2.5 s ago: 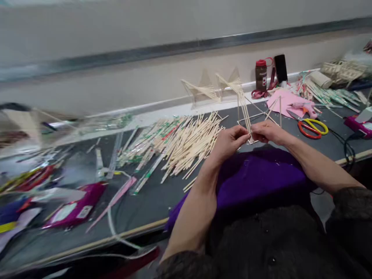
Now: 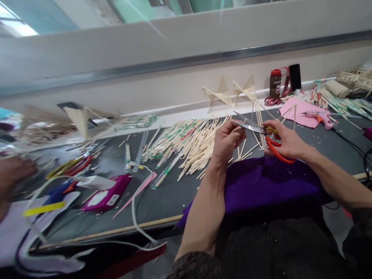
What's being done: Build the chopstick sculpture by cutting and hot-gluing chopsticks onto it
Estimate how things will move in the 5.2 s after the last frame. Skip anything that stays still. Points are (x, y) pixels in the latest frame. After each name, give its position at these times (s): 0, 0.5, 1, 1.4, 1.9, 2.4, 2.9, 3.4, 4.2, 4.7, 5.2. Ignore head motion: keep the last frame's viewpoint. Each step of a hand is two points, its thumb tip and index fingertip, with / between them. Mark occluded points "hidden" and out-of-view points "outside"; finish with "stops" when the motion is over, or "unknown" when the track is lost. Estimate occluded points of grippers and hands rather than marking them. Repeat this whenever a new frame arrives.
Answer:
scissors with red and yellow handles: (264, 136) (266, 139) (267, 140) stops
short chopstick piece: (244, 123) (248, 126) (251, 127) (254, 128) (255, 128) (253, 127) (253, 128) (256, 130) stops
left hand: (244, 128)/(241, 128) (248, 132)/(244, 132) (250, 131)/(248, 133) (254, 131)/(251, 135) (255, 133)/(252, 135) (254, 132)/(250, 134) (255, 133)/(250, 136) (260, 134)/(253, 137) (261, 136)/(253, 138) (259, 134)/(252, 137) (257, 134)/(254, 138)
right hand: (265, 151)/(262, 127) (262, 154)/(258, 128) (260, 156)/(256, 128) (261, 151)/(255, 131) (266, 146)/(257, 134) (260, 155)/(257, 132) (260, 159)/(255, 137) (261, 152)/(256, 136) (266, 148)/(258, 138) (263, 150)/(258, 134) (259, 157)/(257, 133)

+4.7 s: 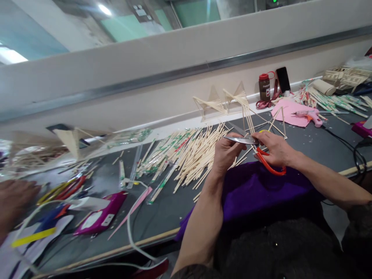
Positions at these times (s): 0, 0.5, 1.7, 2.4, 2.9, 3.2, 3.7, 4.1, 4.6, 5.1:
right hand: (256, 154)/(249, 139) (252, 161)/(248, 138) (252, 160)/(251, 141) (251, 162)/(248, 137) (253, 159)/(248, 141) (257, 154)/(250, 142) (254, 163)/(249, 140) (254, 163)/(249, 143) (257, 157)/(250, 150) (259, 158)/(248, 151)

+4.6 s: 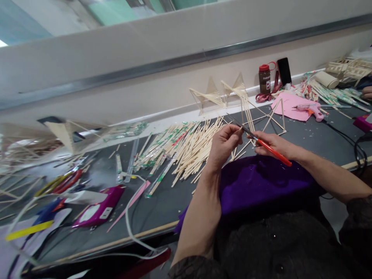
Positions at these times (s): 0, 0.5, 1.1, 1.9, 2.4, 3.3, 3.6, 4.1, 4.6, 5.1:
scissors with red and yellow handles: (258, 141) (259, 141) (261, 135) (313, 125) (309, 121) (308, 124) (308, 125) (313, 122) stops
short chopstick piece: (241, 129) (241, 129) (237, 128) (246, 122) (246, 123) hidden hidden hidden (236, 127) (246, 136)
long wooden chopstick: hidden hidden hidden hidden hidden hidden hidden hidden (251, 109) (261, 100)
left hand: (244, 131)/(242, 136) (242, 131)/(241, 136) (239, 131)/(238, 131) (242, 131)/(245, 125) (244, 133)/(247, 126) (244, 133)/(248, 127) (246, 132)/(250, 130) (227, 121)/(234, 122) (229, 121)/(233, 121) (247, 135)/(247, 138)
right hand: (256, 152)/(249, 144) (258, 153)/(247, 145) (256, 145)/(247, 140) (307, 126)/(312, 114) (301, 124)/(308, 112) (304, 127)/(311, 116) (305, 122)/(311, 116) (235, 159)/(235, 159) (238, 126)/(241, 130) (248, 114)/(249, 119)

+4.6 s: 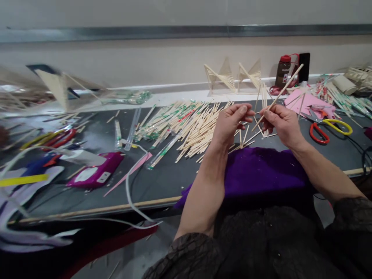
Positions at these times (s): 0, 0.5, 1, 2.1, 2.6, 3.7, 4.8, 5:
short chopstick piece: (254, 114) (263, 125) (268, 128) hidden hidden hidden hidden hidden
long wooden chopstick: (278, 97) (290, 90) (292, 87) (309, 65) (298, 76) (298, 71) (267, 99) (265, 99)
left hand: (249, 106)/(252, 107) (265, 123)/(264, 127) (269, 129)/(268, 131) (257, 103)/(253, 103) (255, 86)/(248, 92) (264, 88)/(261, 88) (255, 88)/(255, 84) (254, 89)/(255, 84)
right hand: (261, 112)/(260, 117) (274, 102)/(270, 108) (280, 99)/(280, 103) (297, 84)/(296, 92) (294, 98)/(291, 97) (296, 97)/(292, 96) (275, 111)/(269, 109) (271, 109)/(266, 107)

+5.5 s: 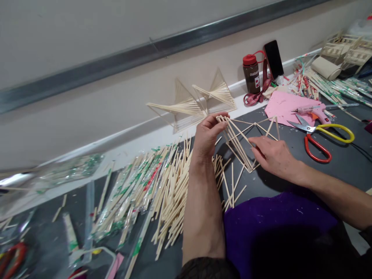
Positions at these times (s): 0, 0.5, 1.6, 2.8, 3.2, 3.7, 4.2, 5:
pink hot glue gun: (312, 111) (312, 111) (312, 111) (312, 111) (310, 112) (312, 112) (303, 104) (263, 70)
long wooden chopstick: (242, 135) (243, 134) (244, 135) (240, 113) (239, 114) (236, 114) (240, 120) (222, 128)
left hand: (229, 124)/(228, 115) (228, 123)/(227, 115) (229, 122)/(227, 114) (251, 112)/(255, 115) (251, 111)/(255, 114) (246, 111)/(250, 114) (250, 114)/(253, 114) (220, 104)/(224, 103)
right hand: (254, 149)/(247, 145) (253, 148)/(247, 147) (253, 147)/(247, 145) (333, 108)/(328, 110) (325, 117)/(324, 121) (318, 120)/(324, 120) unknown

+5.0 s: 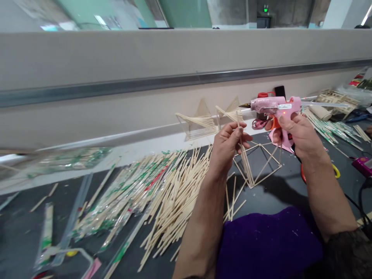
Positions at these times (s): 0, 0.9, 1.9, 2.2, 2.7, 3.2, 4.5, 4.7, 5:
left hand: (244, 127)/(245, 126) (247, 128)/(251, 129) (247, 128)/(252, 130) (247, 127)/(252, 130) (247, 128)/(251, 129) (249, 129)/(244, 132) (245, 128)/(246, 130) stops
right hand: (275, 116)/(272, 124) (275, 112)/(276, 128) (272, 113)/(278, 127) (271, 114)/(278, 126) (273, 113)/(273, 129) (283, 106)/(271, 120) (272, 113)/(273, 129) (271, 115)/(272, 127) (268, 118)/(273, 127)

